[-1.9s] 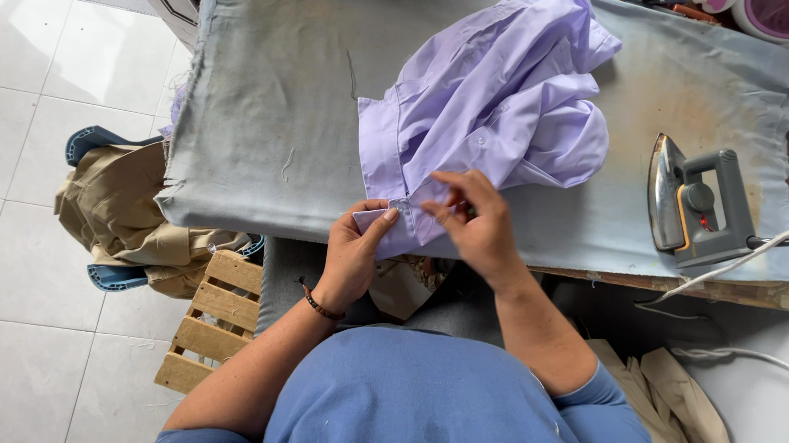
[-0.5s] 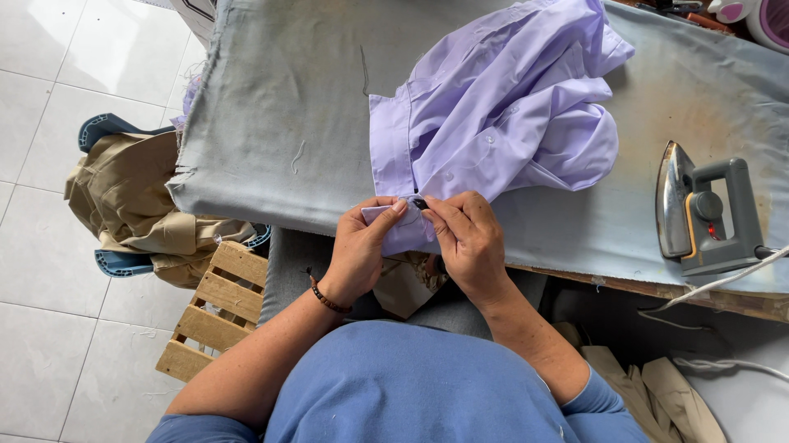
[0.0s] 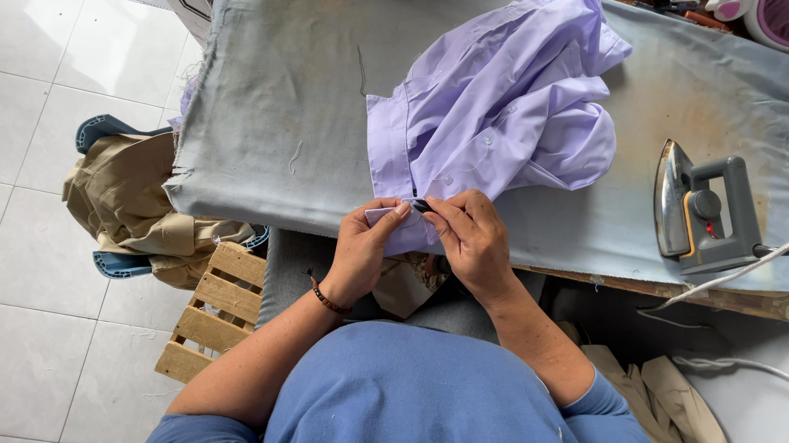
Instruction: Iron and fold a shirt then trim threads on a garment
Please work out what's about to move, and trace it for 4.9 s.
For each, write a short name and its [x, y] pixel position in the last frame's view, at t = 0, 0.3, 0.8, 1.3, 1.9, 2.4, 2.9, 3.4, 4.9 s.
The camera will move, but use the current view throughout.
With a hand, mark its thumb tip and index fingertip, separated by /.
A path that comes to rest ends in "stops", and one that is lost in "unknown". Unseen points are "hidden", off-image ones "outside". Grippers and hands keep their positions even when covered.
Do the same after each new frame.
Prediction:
black thread snips: [427, 208] [439, 208] [440, 211] [439, 230] [449, 216] [433, 213] [433, 211] [433, 213] [451, 229]
right hand: [428, 210]/[429, 199] [435, 209]/[438, 197] [435, 209]/[437, 200] [417, 214]/[418, 208] [444, 219]/[444, 189] [432, 217]/[434, 204] [433, 214]/[434, 203] [432, 217]/[435, 205] [416, 221]/[431, 217]

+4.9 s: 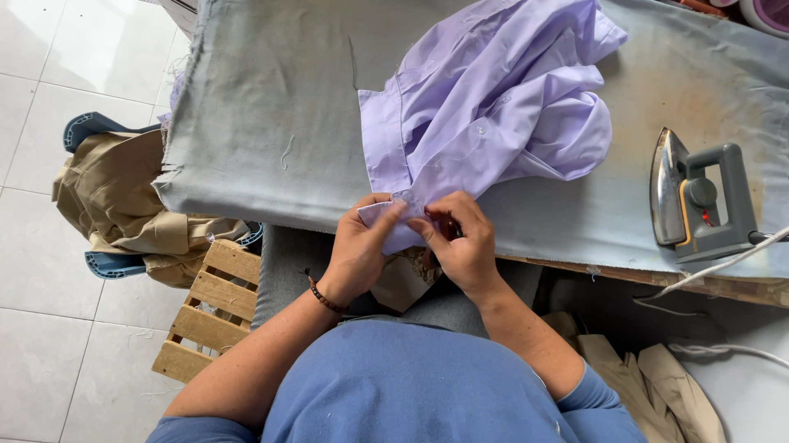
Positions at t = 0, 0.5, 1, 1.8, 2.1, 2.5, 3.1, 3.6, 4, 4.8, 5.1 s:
lavender button-up shirt: [485, 105] [484, 104] [476, 114] [479, 132] stops
black thread snips: [446, 223] [471, 220] [488, 217] [460, 250] [456, 249] [453, 251] [464, 265] [478, 252] [511, 235] [472, 256] [503, 264]
left hand: [395, 199]/[399, 205] [412, 206]/[402, 197] [412, 228]/[426, 238] [437, 252]/[427, 261] [440, 251]/[426, 260] [440, 251]/[425, 263] [441, 255]/[427, 265] [441, 262]/[428, 273] [442, 263]/[430, 274] [443, 260]/[429, 276] [441, 257]/[426, 269]
right hand: [411, 215]/[426, 210] [424, 226]/[439, 215] [462, 210]/[459, 205] [461, 255]/[467, 255] [455, 254]/[463, 253] [454, 251]/[461, 253] [448, 257]/[469, 267] [441, 250]/[452, 240] [494, 231]/[483, 230] [469, 254]/[475, 255] [465, 249]/[477, 244]

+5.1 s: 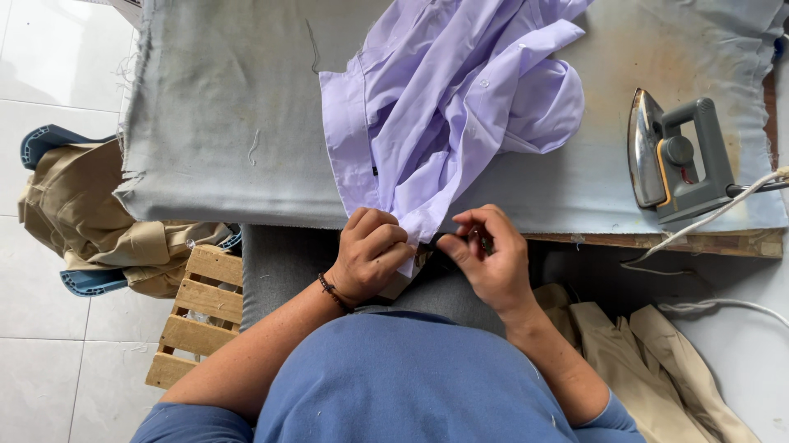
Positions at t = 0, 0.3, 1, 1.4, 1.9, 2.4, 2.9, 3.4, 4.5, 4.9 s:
lavender button-up shirt: [443, 105] [451, 102] [455, 104] [452, 102] [454, 91] [450, 94] [444, 80] [442, 80] [445, 98] [443, 95]
black thread snips: [482, 240] [462, 225] [454, 235] [462, 225] [435, 181] [469, 156] [445, 199] [432, 194] [502, 142] [452, 204]
left hand: [417, 239]/[405, 253] [420, 237]/[412, 249] [416, 223]/[417, 239] [416, 221]/[414, 237] [391, 213]/[381, 164] [415, 212]/[417, 201] [414, 188]/[420, 189] [417, 194]/[424, 196] [418, 211]/[423, 193] [415, 192]/[422, 187]
right hand: [443, 229]/[454, 223] [443, 222]/[439, 237] [441, 234]/[449, 220] [434, 229]/[448, 204] [409, 186]/[416, 186] [435, 162]/[442, 154] [424, 196]/[429, 183] [421, 191]/[425, 182] [457, 137]/[466, 126] [431, 200]/[436, 188]

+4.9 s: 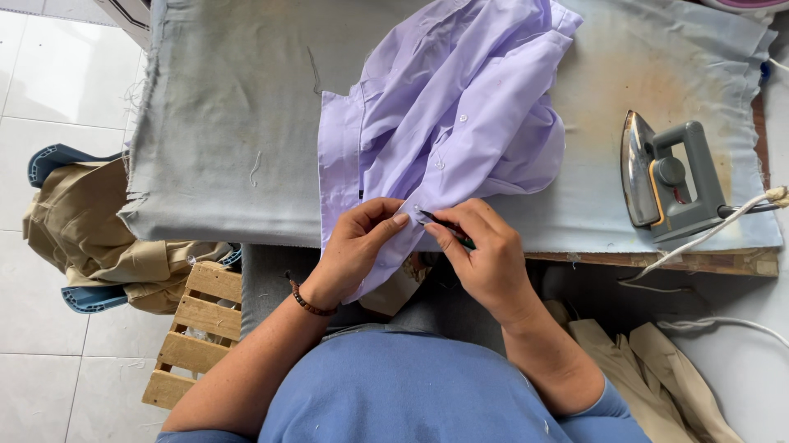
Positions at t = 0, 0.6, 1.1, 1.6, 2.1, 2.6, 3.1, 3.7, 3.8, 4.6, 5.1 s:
lavender button-up shirt: [440, 123] [443, 121] [440, 121] [442, 124] [444, 138] stops
black thread snips: [449, 228] [450, 228] [441, 224] [460, 231] [484, 230] [480, 225] [475, 224] [475, 232] [476, 231] [493, 236] [481, 199]
left hand: [413, 215]/[420, 210] [424, 224]/[429, 220] [420, 225]/[426, 218] [413, 223]/[429, 221] [453, 213]/[458, 191] [450, 217]/[454, 200] [451, 219]/[454, 204] [448, 227]/[451, 206] [445, 227]/[452, 205] [459, 193]/[461, 181] [455, 204]/[460, 194]
right hand: [428, 224]/[434, 212] [435, 223]/[442, 218] [431, 218]/[437, 218] [424, 231]/[437, 209] [475, 229]/[476, 208] [472, 223]/[480, 211] [472, 222]/[476, 214] [469, 225]/[471, 220] [469, 224]/[469, 220] [475, 235]/[488, 209] [481, 202]/[485, 188]

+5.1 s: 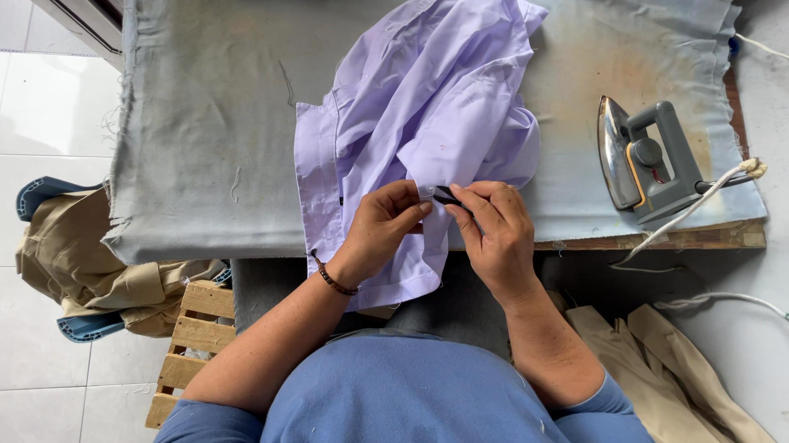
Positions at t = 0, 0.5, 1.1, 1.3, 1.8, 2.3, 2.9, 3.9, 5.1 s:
lavender button-up shirt: [413, 140] [412, 141] [409, 144] [408, 143] [412, 141] [412, 139] [413, 138] [408, 141] [373, 97]
black thread snips: [450, 198] [440, 198] [457, 234] [451, 231] [498, 157] [504, 111] [510, 106] [531, 132] [561, 191]
left hand: [430, 205]/[434, 194] [430, 208]/[435, 200] [412, 179]/[422, 173] [414, 176]/[417, 166] [400, 170]/[399, 161] [388, 190]/[386, 179] [387, 193]/[384, 179] [384, 194]/[382, 180] [259, 36]/outside
right hand: [450, 201]/[453, 186] [445, 201]/[444, 191] [419, 229]/[438, 233] [433, 218]/[432, 206] [465, 147]/[478, 139] [475, 106]/[477, 113] [476, 107]/[478, 114] [500, 130]/[500, 145] [531, 179]/[551, 180]

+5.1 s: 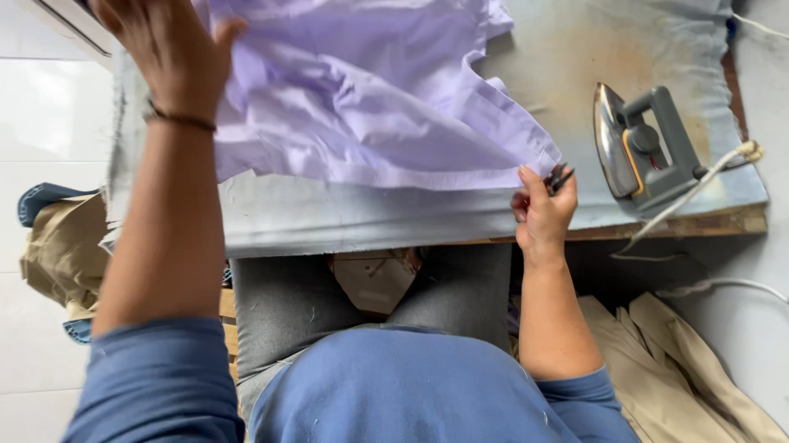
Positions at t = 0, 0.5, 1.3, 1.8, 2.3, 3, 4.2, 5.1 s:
lavender button-up shirt: [364, 92] [353, 103] [349, 118] [349, 118] [348, 119] stops
black thread snips: [556, 182] [436, 127] [551, 213] [465, 219] [471, 209] [451, 212] [396, 206] [390, 206]
left hand: [248, 34]/outside [286, 184]/[277, 147] [330, 201]/[335, 188] [425, 207]/[426, 208] [431, 202]/[425, 207] [434, 201]/[425, 206] [383, 163]/[387, 166] [375, 198]/[365, 203]
right hand: [525, 170]/[546, 171] [432, 122]/[418, 117] [528, 200]/[527, 187] [452, 213]/[455, 213] [467, 217]/[469, 203] [452, 215]/[456, 208] [399, 208]/[405, 209] [395, 207]/[400, 208]

